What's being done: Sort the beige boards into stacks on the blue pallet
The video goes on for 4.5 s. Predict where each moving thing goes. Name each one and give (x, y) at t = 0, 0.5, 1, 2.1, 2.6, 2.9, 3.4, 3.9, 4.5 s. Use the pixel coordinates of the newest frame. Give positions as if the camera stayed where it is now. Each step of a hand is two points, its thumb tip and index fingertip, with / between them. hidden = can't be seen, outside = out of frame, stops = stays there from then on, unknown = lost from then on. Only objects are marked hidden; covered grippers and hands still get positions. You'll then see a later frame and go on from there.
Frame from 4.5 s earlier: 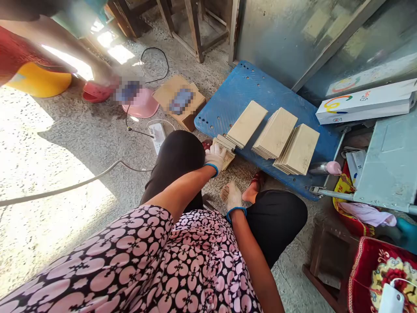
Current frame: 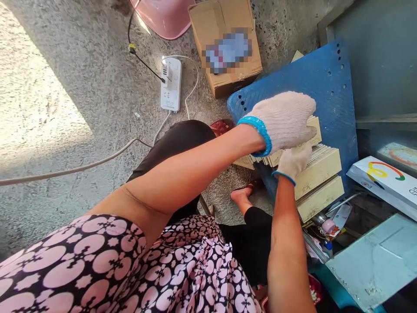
beige board: hidden (244, 161) (241, 165) (329, 172) (317, 170) (313, 177) (281, 160) (306, 153) (309, 149)
left hand: (309, 126)/(302, 120) (309, 131)/(301, 124) (305, 141)/(298, 135) (297, 187)/(313, 142) (293, 184)/(299, 143) (295, 193)/(287, 156) (269, 166)/(263, 137) (289, 156)/(292, 123) (292, 156)/(294, 122)

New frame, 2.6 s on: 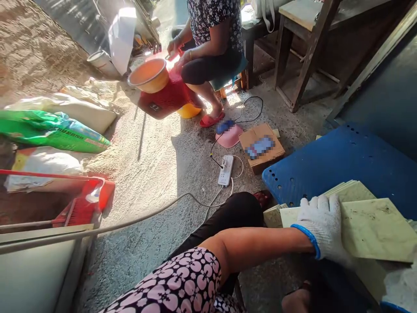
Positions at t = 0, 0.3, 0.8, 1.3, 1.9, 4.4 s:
beige board: (355, 228) (359, 240) (317, 220) (355, 216) (363, 212) (357, 215)
left hand: (358, 265)/(339, 204) (366, 281)/(335, 221) (316, 235)/(300, 201) (347, 226)/(332, 186) (356, 228)/(336, 184) (277, 237)/(277, 229)

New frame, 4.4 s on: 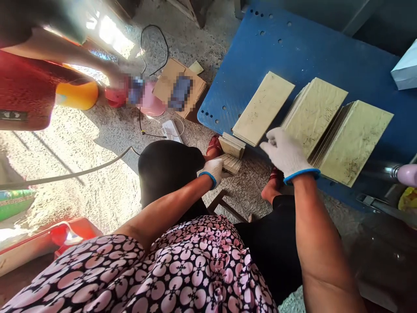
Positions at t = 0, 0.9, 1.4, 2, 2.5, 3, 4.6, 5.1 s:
beige board: (228, 163) (236, 117) (268, 92) (264, 99) (260, 103) stops
beige board: hidden hidden hidden hidden hidden (229, 149) (237, 156) (239, 167)
right hand: (262, 147)/(265, 142) (255, 129)/(256, 139) (284, 108)/(279, 117) (294, 109)/(292, 113) (289, 114)/(287, 117) (285, 111)/(284, 115) (284, 114)/(283, 118) (281, 118)/(281, 119)

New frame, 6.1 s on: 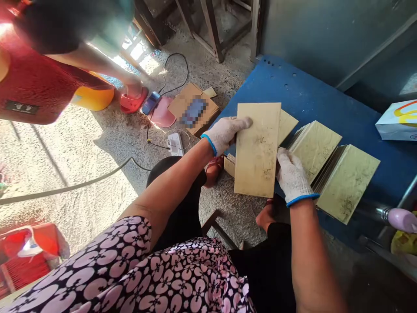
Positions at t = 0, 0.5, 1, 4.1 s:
beige board: (257, 149) (269, 142) (271, 134) (276, 135)
left hand: (254, 124)/(255, 125) (266, 132)/(265, 128) (271, 135)/(266, 120) (248, 170)/(245, 169)
right hand: (280, 148)/(272, 154) (285, 141)/(276, 143) (278, 141)/(274, 146) (292, 146)/(286, 151)

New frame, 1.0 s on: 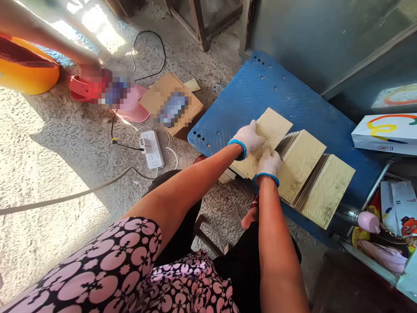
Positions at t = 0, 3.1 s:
left hand: (261, 142)/(256, 126) (239, 186)/(236, 184)
right hand: (268, 148)/(263, 153) (285, 161)/(277, 163)

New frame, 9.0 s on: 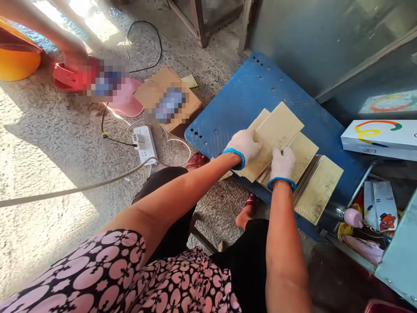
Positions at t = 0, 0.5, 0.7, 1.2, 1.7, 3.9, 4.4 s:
beige board: (269, 141) (265, 138) (261, 142) (262, 139) (263, 137) (260, 125) (260, 125)
beige board: hidden hidden hidden hidden hidden (214, 168) (249, 165)
left hand: (257, 143)/(256, 138) (256, 143)/(247, 135) (254, 142)/(248, 133) (260, 141)/(253, 131) (261, 136)/(259, 116) (259, 131)/(262, 126) (268, 138)/(261, 143)
right hand: (274, 148)/(274, 152) (270, 145)/(270, 147) (267, 145)/(268, 147) (265, 147)/(268, 149) (251, 156)/(251, 160) (231, 182)/(228, 181) unknown

